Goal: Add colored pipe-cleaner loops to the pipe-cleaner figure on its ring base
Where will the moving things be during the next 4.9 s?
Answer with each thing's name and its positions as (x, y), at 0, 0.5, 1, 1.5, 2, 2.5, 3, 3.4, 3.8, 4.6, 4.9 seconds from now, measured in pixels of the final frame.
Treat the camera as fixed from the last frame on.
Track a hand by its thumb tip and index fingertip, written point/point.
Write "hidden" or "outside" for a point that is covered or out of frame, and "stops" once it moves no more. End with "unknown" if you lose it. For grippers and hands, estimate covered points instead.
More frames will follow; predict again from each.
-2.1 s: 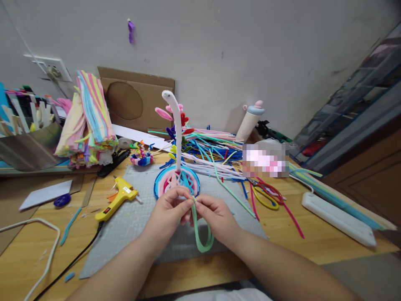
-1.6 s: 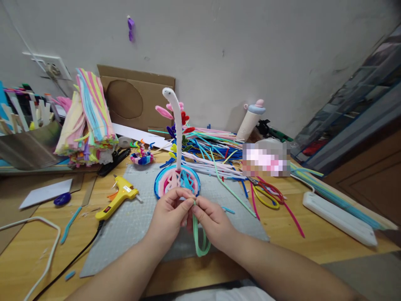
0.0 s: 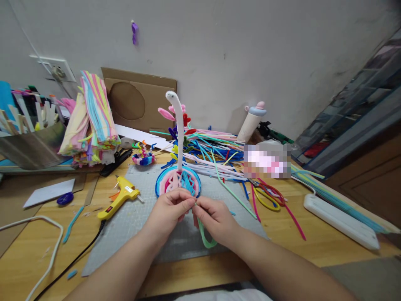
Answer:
looped mint-green pipe-cleaner bundle: (203, 233) (181, 185) (179, 188) (182, 186) (179, 186) (178, 196) (177, 187) (176, 184) (163, 179) (150, 176) (149, 176)
single mint-green pipe cleaner: (223, 185) (223, 185) (223, 185) (223, 185) (223, 185) (223, 185) (219, 172) (219, 177) (194, 181) (189, 184) (188, 184)
left hand: (196, 198)/(193, 203) (158, 172)/(158, 172) (156, 173)/(154, 173) (159, 173)/(157, 175) (156, 172)/(155, 174) (154, 172)/(152, 173) (149, 170)/(149, 169) (149, 172)/(147, 167) (142, 170)/(137, 166) (128, 165)/(126, 165) (126, 166)/(125, 166)
right hand: (194, 208)/(194, 220) (207, 189)/(203, 191) (202, 192)/(206, 203) (200, 191)/(203, 195) (203, 190)/(204, 192) (195, 213)/(205, 212) (218, 174)/(220, 176) (221, 181)/(219, 177) (209, 189)/(203, 191) (203, 193)/(199, 195) (203, 195)/(198, 196)

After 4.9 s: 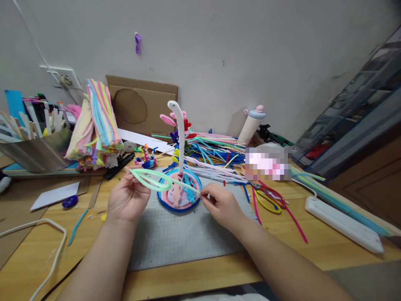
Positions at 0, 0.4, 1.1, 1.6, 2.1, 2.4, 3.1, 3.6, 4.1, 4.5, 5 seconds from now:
looped mint-green pipe-cleaner bundle: (152, 179) (159, 182) (186, 190) (185, 193) (180, 188) (184, 190) (183, 189) (188, 187) (191, 185) (193, 184) (194, 188)
single mint-green pipe cleaner: (189, 186) (189, 189) (207, 203) (207, 204) (202, 197) (207, 201) (206, 197) (211, 193) (215, 187) (219, 182) (224, 194)
left hand: (129, 169)/(129, 169) (140, 169)/(136, 168) (164, 179)/(163, 181) (161, 180)/(161, 179) (155, 180)/(154, 177) (161, 182)/(160, 179) (158, 179)/(158, 177) (162, 181)/(162, 180) (166, 184)/(166, 183) (168, 184)/(168, 184) (165, 183)/(165, 181)
right hand: (204, 197)/(199, 198) (203, 198)/(199, 200) (210, 200)/(198, 186) (201, 195)/(197, 195) (210, 204)/(197, 189) (206, 194)/(199, 191) (213, 188)/(204, 192) (212, 202)/(208, 188) (214, 193)/(212, 180) (221, 184)/(214, 178) (239, 165)/(235, 174)

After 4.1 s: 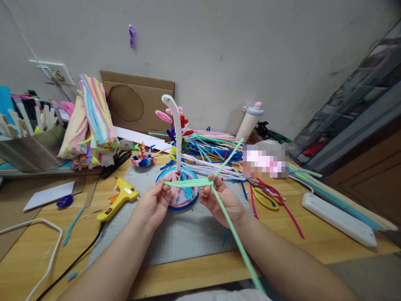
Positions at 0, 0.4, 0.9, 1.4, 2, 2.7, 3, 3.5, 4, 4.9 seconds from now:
looped mint-green pipe-cleaner bundle: (189, 183) (190, 182) (191, 186) (202, 223) (204, 228) (204, 220) (204, 220) (190, 199) (167, 177) (178, 182)
single mint-green pipe cleaner: (212, 185) (216, 179) (222, 192) (221, 236) (221, 239) (218, 229) (218, 229) (212, 207) (198, 175) (206, 180)
left hand: (163, 182)/(163, 181) (165, 182)/(165, 182) (162, 181)/(161, 180) (187, 194)/(186, 200) (195, 203)/(195, 208) (193, 202)/(195, 207) (195, 204)/(195, 208) (171, 181)/(171, 188) (140, 177)/(140, 175) (150, 175)/(143, 176)
right hand: (211, 191)/(209, 178) (218, 182)/(211, 176) (237, 163)/(233, 172) (200, 197)/(205, 210) (194, 209)/(196, 205) (199, 193)/(199, 200) (199, 193)/(199, 200) (229, 170)/(225, 176) (234, 163)/(237, 166) (238, 160)/(241, 165)

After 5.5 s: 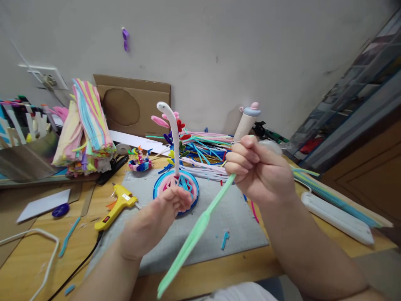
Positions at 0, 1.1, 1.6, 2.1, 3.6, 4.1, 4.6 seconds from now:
looped mint-green pipe-cleaner bundle: (184, 253) (168, 241) (169, 240) (168, 236) (178, 248) (172, 258) (174, 260)
single mint-green pipe cleaner: (212, 207) (189, 195) (190, 194) (186, 188) (204, 205) (205, 216) (204, 222)
left hand: (159, 198)/(188, 201) (189, 201)/(190, 211) (190, 199)/(192, 210) (185, 197)/(187, 205) (199, 209)/(202, 221) (197, 217)/(202, 230) (201, 221)/(205, 237)

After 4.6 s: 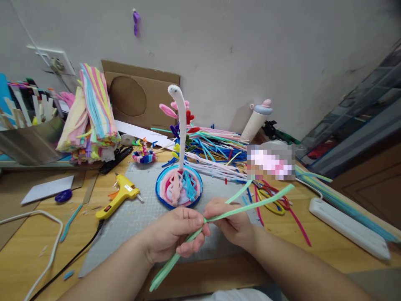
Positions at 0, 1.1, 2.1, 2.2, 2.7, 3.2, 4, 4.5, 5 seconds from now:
looped mint-green pipe-cleaner bundle: (175, 258) (175, 250) (188, 222) (188, 221) (159, 262) (170, 259) (187, 255) (193, 253) (197, 255)
single mint-green pipe cleaner: (209, 220) (205, 217) (205, 214) (204, 213) (209, 224) (206, 209) (204, 213) (201, 210) (198, 206)
left hand: (205, 219)/(209, 236) (202, 219)/(205, 236) (203, 219)/(206, 229) (205, 217)/(207, 230) (211, 224)/(211, 238) (201, 217)/(204, 220) (207, 215)/(201, 217) (206, 211)/(199, 214) (203, 202)/(200, 209)
right hand: (212, 220)/(204, 222) (220, 219)/(216, 215) (209, 208)/(210, 223) (222, 202)/(218, 218) (214, 221)/(209, 223) (203, 208)/(205, 213) (206, 210)/(207, 214) (203, 208)/(204, 216) (201, 204)/(200, 207)

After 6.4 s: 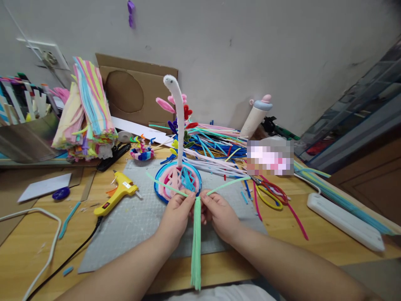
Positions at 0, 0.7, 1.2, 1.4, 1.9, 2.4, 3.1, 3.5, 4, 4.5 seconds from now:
looped mint-green pipe-cleaner bundle: (197, 242) (200, 246) (192, 231) (184, 232) (205, 238) (215, 230) (216, 224) (214, 233) (205, 231) (201, 228)
single mint-green pipe cleaner: (198, 197) (199, 199) (185, 191) (183, 188) (196, 200) (201, 190) (206, 187) (195, 200) (191, 198) (189, 196)
left hand: (200, 194)/(198, 204) (201, 200)/(199, 202) (187, 188)/(183, 190) (186, 187)/(182, 189) (200, 199)/(196, 202) (191, 195)/(192, 195) (194, 215)/(210, 208) (197, 195)/(194, 199) (196, 194)/(191, 199) (193, 191)/(189, 195)
right hand: (201, 193)/(200, 206) (202, 199)/(203, 200) (199, 223)/(196, 224) (205, 226)/(191, 222) (195, 206)/(192, 217) (203, 194)/(200, 205) (205, 191)/(200, 197) (195, 206)/(192, 210) (196, 210)/(195, 211) (193, 222)/(187, 220)

